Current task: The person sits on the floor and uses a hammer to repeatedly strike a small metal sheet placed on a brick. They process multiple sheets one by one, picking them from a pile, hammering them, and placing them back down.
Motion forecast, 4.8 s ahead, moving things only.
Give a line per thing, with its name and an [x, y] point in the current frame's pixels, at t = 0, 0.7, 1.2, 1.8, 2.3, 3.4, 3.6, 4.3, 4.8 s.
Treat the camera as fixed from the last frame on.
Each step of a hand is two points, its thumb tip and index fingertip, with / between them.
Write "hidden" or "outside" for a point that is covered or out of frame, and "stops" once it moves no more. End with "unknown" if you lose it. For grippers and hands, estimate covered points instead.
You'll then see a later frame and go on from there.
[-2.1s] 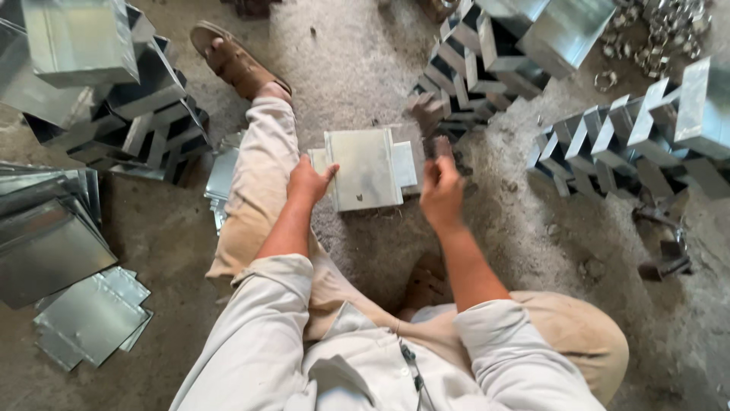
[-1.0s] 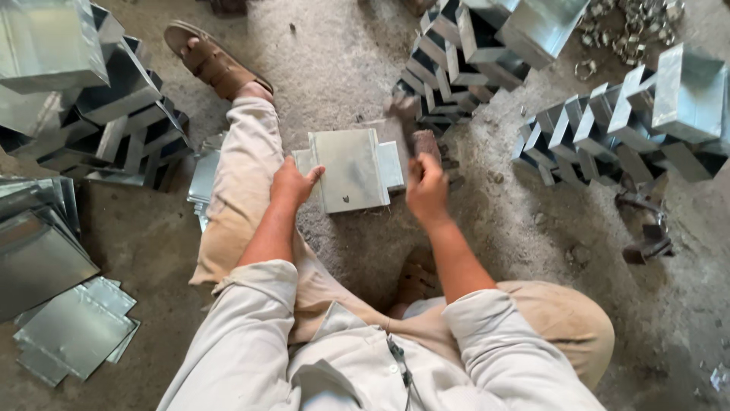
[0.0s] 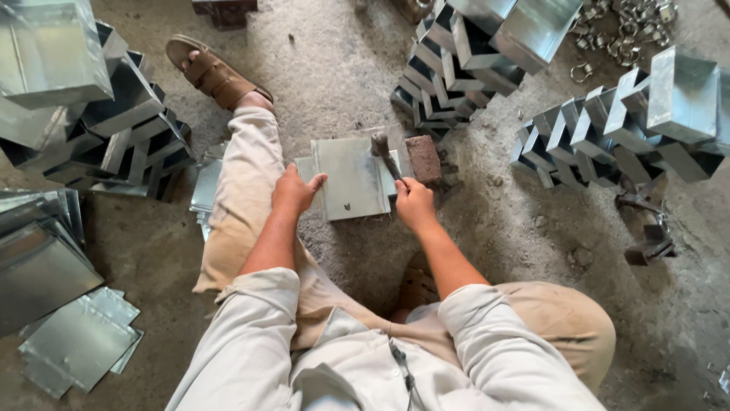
hammer: [389, 163] [405, 129] [394, 148] [402, 129] [397, 150] [409, 157] [432, 156] [400, 188] [420, 165]
notched metal sheet with tabs: [350, 178] [350, 176] [348, 180] [348, 177] [348, 178] [338, 156] stops
left hand: [326, 176]/[294, 170] [326, 176]/[296, 172] [324, 177]/[293, 171] [323, 176]/[291, 168] [322, 172]/[293, 167] [311, 154]/[286, 154] [311, 154]/[288, 155] [310, 155]/[289, 157] [300, 154]/[295, 143]
right hand: [406, 174]/[406, 173] [412, 156]/[413, 159] [405, 164]/[408, 156] [406, 156]/[409, 156] [404, 171]/[410, 168] [417, 191]/[420, 181] [428, 192]/[433, 178] [409, 207]/[413, 200] [425, 193]/[431, 186]

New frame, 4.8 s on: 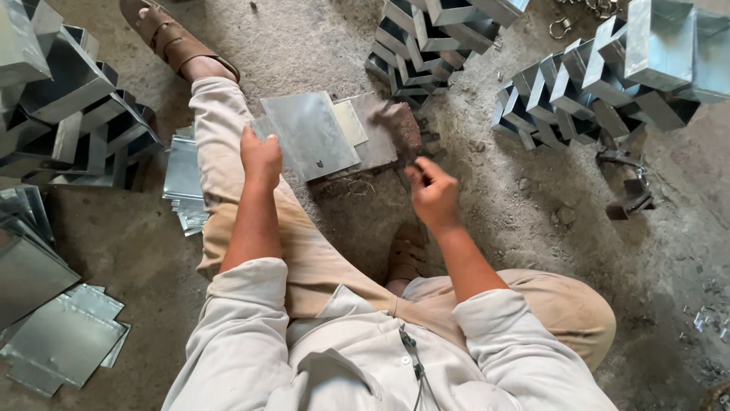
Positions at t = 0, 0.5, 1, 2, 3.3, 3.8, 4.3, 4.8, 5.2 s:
hammer: [401, 139] [391, 141] [381, 136] [386, 121] [388, 128] [385, 136] [385, 120] [377, 148] [394, 143]
notched metal sheet with tabs: [310, 135] [305, 140] [305, 137] [304, 141] [316, 141] [320, 143] [319, 147] [295, 185] [266, 164]
left hand: [274, 136]/[268, 125] [267, 138]/[261, 122] [266, 134]/[262, 120] [265, 140]/[260, 127] [278, 139]/[261, 125] [280, 142]/[270, 129] [279, 146]/[260, 130] [264, 175]/[238, 151] [209, 153]/[180, 125]
right hand: [409, 168]/[414, 161] [400, 165]/[410, 155] [392, 164]/[398, 156] [392, 153]/[399, 144] [396, 158]/[399, 152] [392, 155]/[398, 147] [392, 149]/[399, 143] [382, 165]/[393, 173] [389, 150]/[389, 158]

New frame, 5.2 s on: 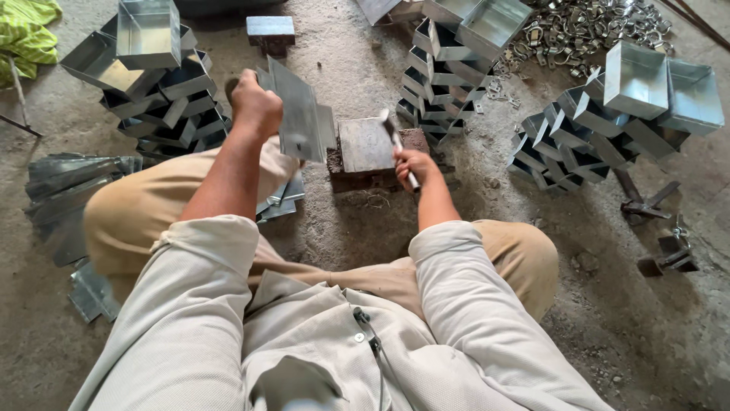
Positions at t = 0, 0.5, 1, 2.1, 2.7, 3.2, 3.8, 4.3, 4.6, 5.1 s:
hammer: [397, 143] [395, 113] [432, 130] [409, 124] [430, 145] [434, 131] [418, 148] [427, 140] [402, 106] [396, 109]
notched metal sheet with tabs: [297, 112] [316, 94] [358, 148] [352, 140] [352, 143] [354, 146] [356, 147] [354, 148] stops
left hand: [266, 91]/[256, 76] [296, 97]/[297, 91] [309, 154]/[317, 134] [333, 140]/[315, 142] [333, 144]/[314, 146] [334, 145]/[317, 147] [334, 149]/[319, 151] [341, 156]/[304, 135] [339, 158]/[310, 128] [338, 162]/[323, 136]
right hand: [392, 147]/[393, 155] [398, 125]/[392, 131] [418, 141]/[424, 136] [403, 145]/[404, 141] [406, 153]/[406, 153] [405, 139]/[407, 137] [394, 151]/[397, 144] [398, 132]/[403, 129] stops

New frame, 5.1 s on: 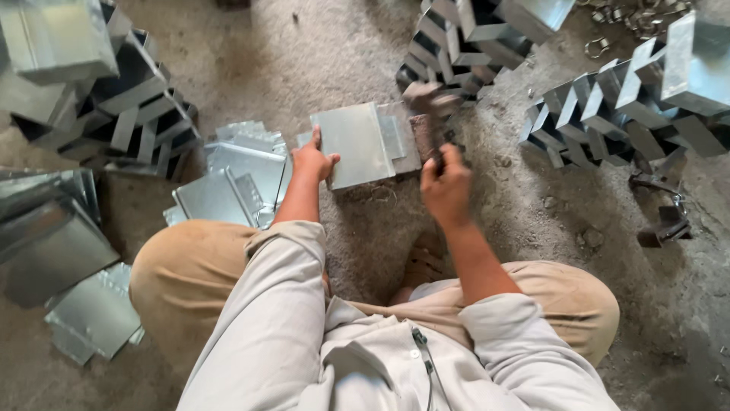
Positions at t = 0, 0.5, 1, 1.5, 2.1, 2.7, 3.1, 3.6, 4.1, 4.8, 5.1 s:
hammer: [433, 128] [425, 140] [410, 152] [410, 155] [421, 129] [445, 125] [410, 132] [409, 138] [406, 135] [433, 106] [400, 129]
notched metal sheet with tabs: [352, 145] [357, 150] [355, 155] [353, 160] [356, 153] [353, 161] stops
left hand: [340, 164]/[317, 130] [342, 165]/[320, 131] [338, 169]/[318, 134] [337, 168]/[316, 134] [339, 169]/[319, 132] [336, 173]/[317, 137] stops
right hand: [433, 165]/[438, 156] [426, 170]/[433, 160] [416, 183]/[424, 171] [418, 182]/[426, 166] [424, 170]/[433, 158] [433, 162]/[442, 155] [419, 171]/[427, 157] [416, 173]/[425, 159] [411, 170]/[422, 155] [418, 150]/[429, 140] [411, 166]/[418, 152]

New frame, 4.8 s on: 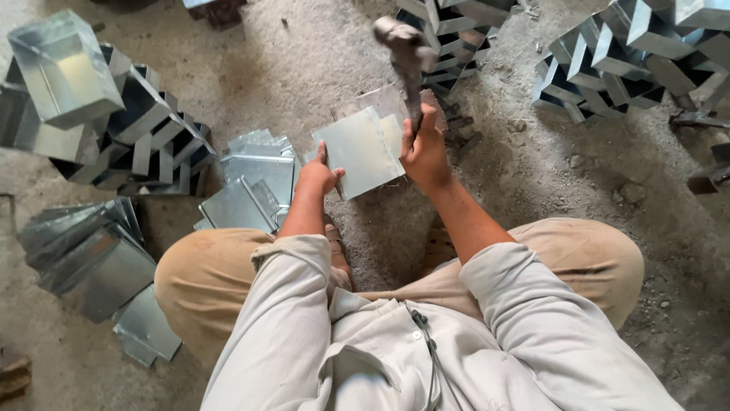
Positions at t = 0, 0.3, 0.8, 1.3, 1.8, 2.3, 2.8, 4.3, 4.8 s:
hammer: [411, 80] [388, 111] [395, 130] [408, 121] [404, 150] [460, 124] [469, 90] [389, 112] [417, 113]
notched metal sheet with tabs: [358, 153] [356, 154] [352, 143] [341, 134] [338, 130] [367, 112] [377, 150] [366, 146] [350, 133]
left hand: [343, 173]/[318, 140] [340, 172]/[316, 140] [337, 163]/[309, 133] [328, 154]/[287, 133] [326, 151]/[282, 135] [329, 130]/[330, 117] [338, 165]/[346, 156] [327, 172]/[348, 150] [302, 157]/[312, 147]
right hand: [406, 128]/[415, 116] [407, 146]/[411, 130] [420, 158]/[424, 138] [423, 157]/[429, 142] [434, 179]/[437, 166] [467, 153]/[471, 154] [469, 132]/[470, 132] [418, 146]/[420, 131] [428, 146]/[435, 139]

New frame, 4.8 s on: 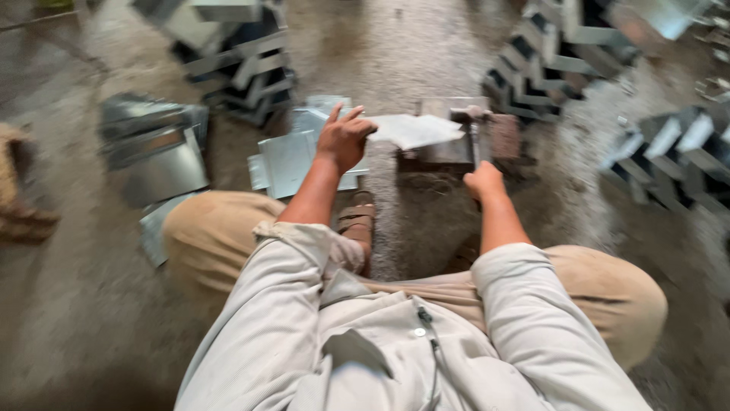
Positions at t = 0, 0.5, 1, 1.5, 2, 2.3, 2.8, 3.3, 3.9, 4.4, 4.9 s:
hammer: [474, 139] [480, 139] [476, 130] [484, 128] [443, 105] stops
notched metal sheet with tabs: [413, 130] [180, 70] [146, 218] [215, 239] [191, 234] stops
notched metal sheet with tabs: [290, 163] [290, 163] [290, 163] [290, 163] [290, 163] [267, 139] [270, 133] [253, 107] [383, 64] [458, 124] [453, 124]
left hand: [361, 132]/[374, 127] [144, 87]/[156, 86] [167, 260]/[175, 255] [240, 214]/[242, 218] [286, 161]/[289, 168] [288, 158]/[296, 173] [274, 155]/[286, 166] [239, 128]/[244, 135] [348, 101]/[357, 111] [454, 161]/[454, 178] [401, 116]/[377, 116]
right hand: [470, 174]/[479, 170] [481, 169]/[486, 165] [482, 163]/[488, 160] [485, 155]/[491, 154] [483, 166]/[492, 155] [490, 177]/[497, 168] [491, 180]/[497, 172] [481, 161]/[485, 153] [528, 127]/[471, 114] [509, 136]/[506, 124] [508, 137]/[508, 123]

